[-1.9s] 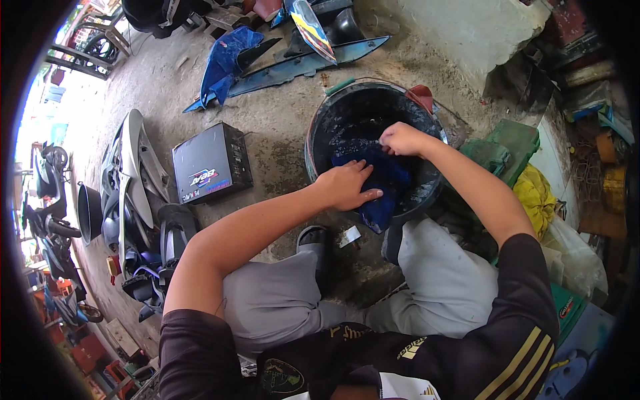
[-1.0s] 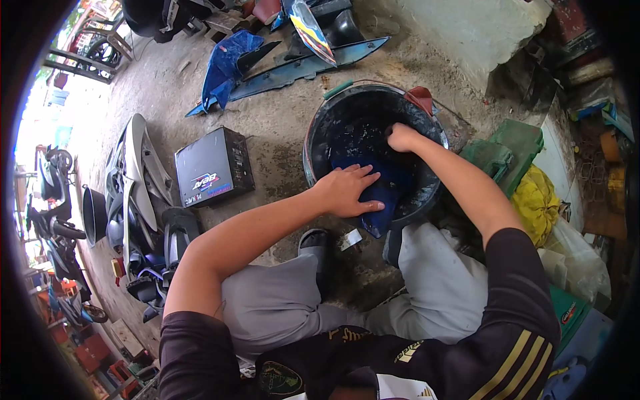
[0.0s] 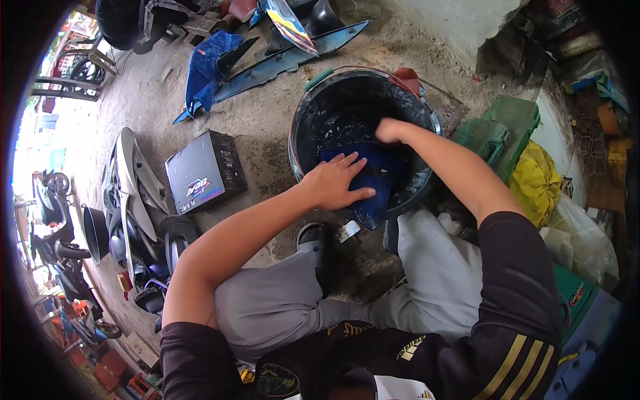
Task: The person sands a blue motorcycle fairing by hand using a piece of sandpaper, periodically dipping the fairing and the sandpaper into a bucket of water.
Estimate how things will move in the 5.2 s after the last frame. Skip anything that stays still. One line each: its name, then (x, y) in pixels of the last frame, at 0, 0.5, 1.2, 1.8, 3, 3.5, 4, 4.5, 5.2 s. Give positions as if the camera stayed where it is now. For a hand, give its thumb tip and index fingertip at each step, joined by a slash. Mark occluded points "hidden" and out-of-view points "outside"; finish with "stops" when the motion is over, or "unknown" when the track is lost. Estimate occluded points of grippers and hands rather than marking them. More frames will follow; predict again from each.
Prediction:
blue motorcycle fairing: (372, 180) (360, 178) (362, 181) (352, 181) (366, 180) (363, 178) (358, 184) (375, 179) (362, 177)
small worn grey sandpaper: hidden hidden hidden (352, 171) hidden (362, 156) (349, 154) hidden hidden
left hand: (360, 196)/(351, 161) (337, 172)/(331, 158) (337, 175)/(337, 159) (337, 179)/(332, 159) (352, 197)/(344, 157) (350, 197)/(336, 157) (349, 199)/(337, 160) (359, 196)/(348, 156) (352, 196)/(339, 157)
right hand: (367, 138)/(368, 142) (371, 142)/(370, 142) (364, 159)/(367, 163) (357, 166)/(362, 176) (369, 139)/(372, 138) (358, 153)/(359, 159) (352, 155)/(355, 167) (368, 133)/(371, 133) (363, 130)/(364, 130)

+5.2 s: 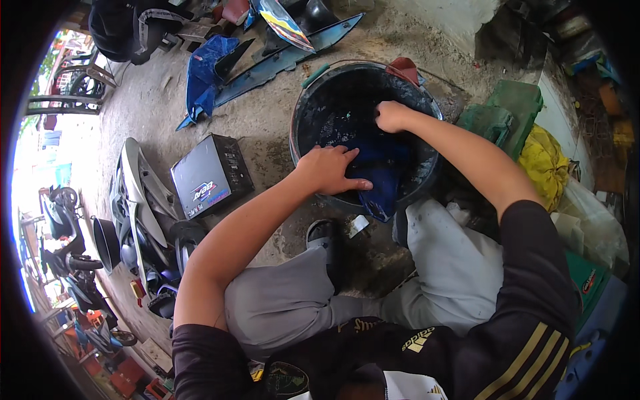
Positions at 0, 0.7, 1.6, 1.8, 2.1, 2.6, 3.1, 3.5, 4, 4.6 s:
small worn grey sandpaper: hidden hidden hidden hidden hidden hidden (391, 208) (390, 188) (390, 165) hidden
left hand: (369, 189)/(356, 150) (365, 196)/(356, 151) (367, 199)/(357, 154) (375, 214)/(365, 155) (371, 206)/(362, 157) (377, 198)/(363, 154) (380, 195)/(366, 151) (380, 185)/(367, 153) (383, 213)/(377, 158) (377, 198)/(366, 156)
right hand: (379, 122)/(381, 123) (376, 124)/(378, 124) (390, 162)/(387, 153) (386, 141)/(388, 138) (378, 130)/(378, 137) (383, 128)/(383, 126) (392, 191)/(393, 197) (384, 122)/(386, 121) (391, 161)/(387, 169) (374, 127)/(374, 137)

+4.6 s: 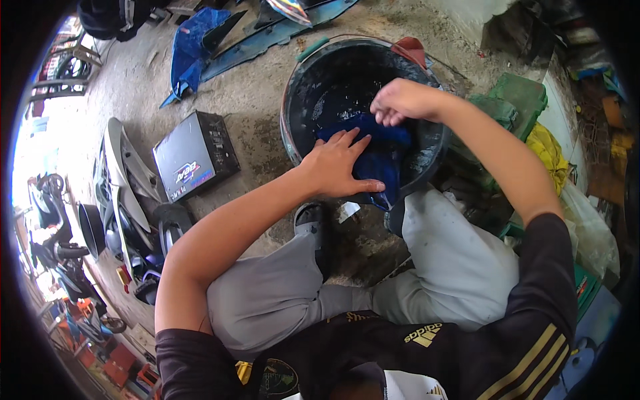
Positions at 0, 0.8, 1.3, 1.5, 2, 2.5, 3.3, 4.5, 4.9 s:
left hand: (376, 183)/(366, 137) (383, 182)/(360, 134) (381, 191)/(363, 133) (382, 176)/(363, 132) (380, 178)/(369, 132) (379, 190)/(362, 133) (377, 190)/(357, 132) (380, 187)/(346, 131) (378, 188)/(342, 132)
right hand: (376, 106)/(376, 117) (376, 101)/(367, 107) (380, 99)/(377, 96) (376, 101)/(375, 104) (382, 104)/(383, 106) (384, 135)/(382, 146) (384, 113)/(376, 122) (369, 113)/(378, 113) (382, 146)/(379, 125)

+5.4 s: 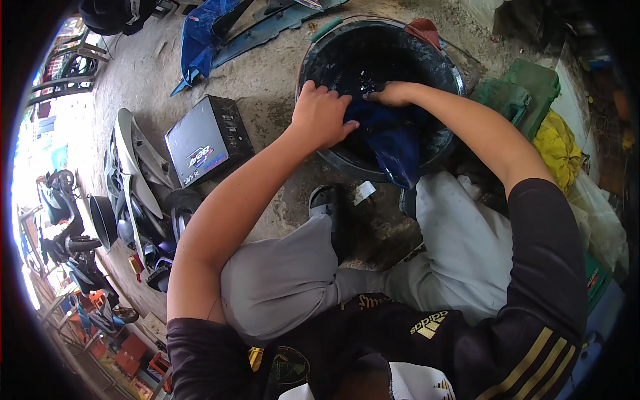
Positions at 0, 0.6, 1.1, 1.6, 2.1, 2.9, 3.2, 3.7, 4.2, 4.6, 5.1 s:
blue motorcycle fairing: (385, 135) (375, 145) (374, 150) (376, 140) (392, 138) (400, 143) (412, 124) (435, 138) (410, 136) (387, 95) (362, 91)
small worn grey sandpaper: hidden hidden hidden hidden hidden hidden hidden hidden hidden (499, 127) (468, 131)
left hand: (352, 124)/(345, 99) (349, 137)/(340, 97) (386, 134)/(338, 88) (352, 118)/(298, 119) (374, 135)/(311, 126) (344, 138)/(321, 126) (336, 156)/(309, 124) (314, 179)/(296, 122) (362, 146)/(355, 134) (345, 128)/(344, 120) (343, 110)/(346, 117)
right hand: (361, 97)/(380, 99) (386, 130)/(402, 93) (412, 151)/(409, 79) (417, 153)/(419, 103) (438, 145)/(426, 92) (444, 119)/(450, 66) (524, 142)/(543, 40) (562, 121)/(575, 55) (482, 102)/(477, 70) (490, 131)/(488, 104) (464, 152)/(460, 121)

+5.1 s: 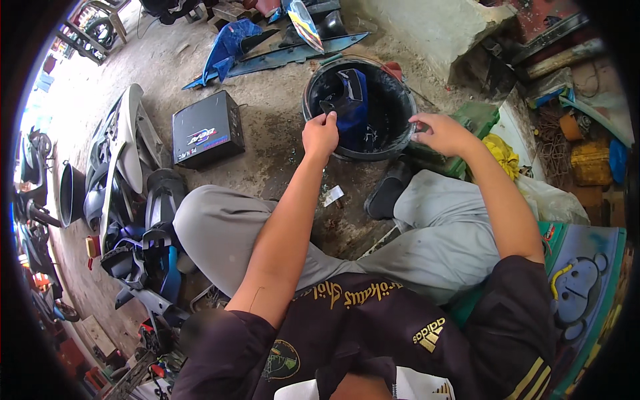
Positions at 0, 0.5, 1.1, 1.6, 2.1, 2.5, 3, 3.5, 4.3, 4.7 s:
blue motorcycle fairing: (349, 103) (362, 86) (342, 91) (338, 102) (337, 96) (342, 100) (335, 98) stops
small worn grey sandpaper: (419, 127) (449, 116) (413, 103) (400, 93) (407, 81) hidden hidden hidden hidden hidden
red-brown sandpaper piece: (392, 70) (392, 70) (392, 70) (392, 70) (392, 70) (401, 77) (387, 55) (345, 87) (345, 102) (349, 91)
left hand: (335, 113)/(334, 122) (349, 93)/(350, 104) (313, 98)/(321, 102) (319, 113)/(300, 113) (331, 115)/(290, 101) (334, 125)/(291, 112) (333, 121)/(301, 103) (337, 124)/(304, 105) stops
right hand: (416, 140)/(414, 122) (442, 117)/(437, 97) (407, 112)/(406, 99) (386, 105)/(386, 87) (402, 86)/(405, 76) (397, 72)/(399, 71) (389, 57)/(388, 53) (351, 95)/(344, 89) (361, 105)/(347, 97) (362, 100)/(347, 94)

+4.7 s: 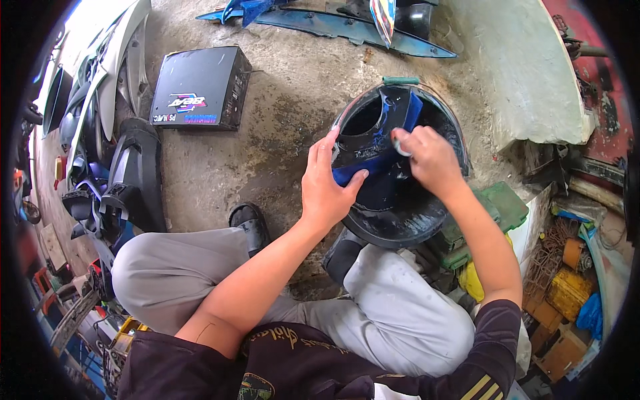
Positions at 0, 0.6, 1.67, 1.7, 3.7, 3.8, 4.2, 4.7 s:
red-brown sandpaper piece: (400, 144) (387, 158) (386, 161) (383, 165) (387, 129) (378, 142) (379, 138) (374, 144)
right hand: (408, 153)/(394, 138) (394, 168)/(387, 151) (400, 164)/(389, 145) (398, 167)/(386, 150) (392, 136)/(385, 129) (389, 146)/(379, 136) (387, 135)/(387, 132) (383, 141)/(385, 136)

